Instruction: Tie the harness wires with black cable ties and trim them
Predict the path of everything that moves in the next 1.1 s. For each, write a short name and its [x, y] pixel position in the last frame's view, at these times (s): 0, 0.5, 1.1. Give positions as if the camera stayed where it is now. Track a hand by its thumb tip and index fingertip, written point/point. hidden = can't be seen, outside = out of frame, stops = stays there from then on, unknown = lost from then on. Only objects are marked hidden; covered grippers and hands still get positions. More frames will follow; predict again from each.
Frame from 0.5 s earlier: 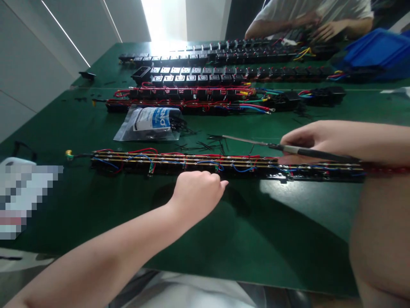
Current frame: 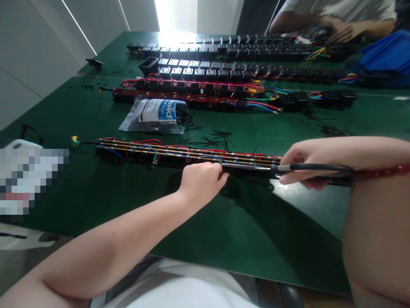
right hand: [274, 183]/[296, 186] [274, 186]/[305, 192] [269, 187]/[286, 186]

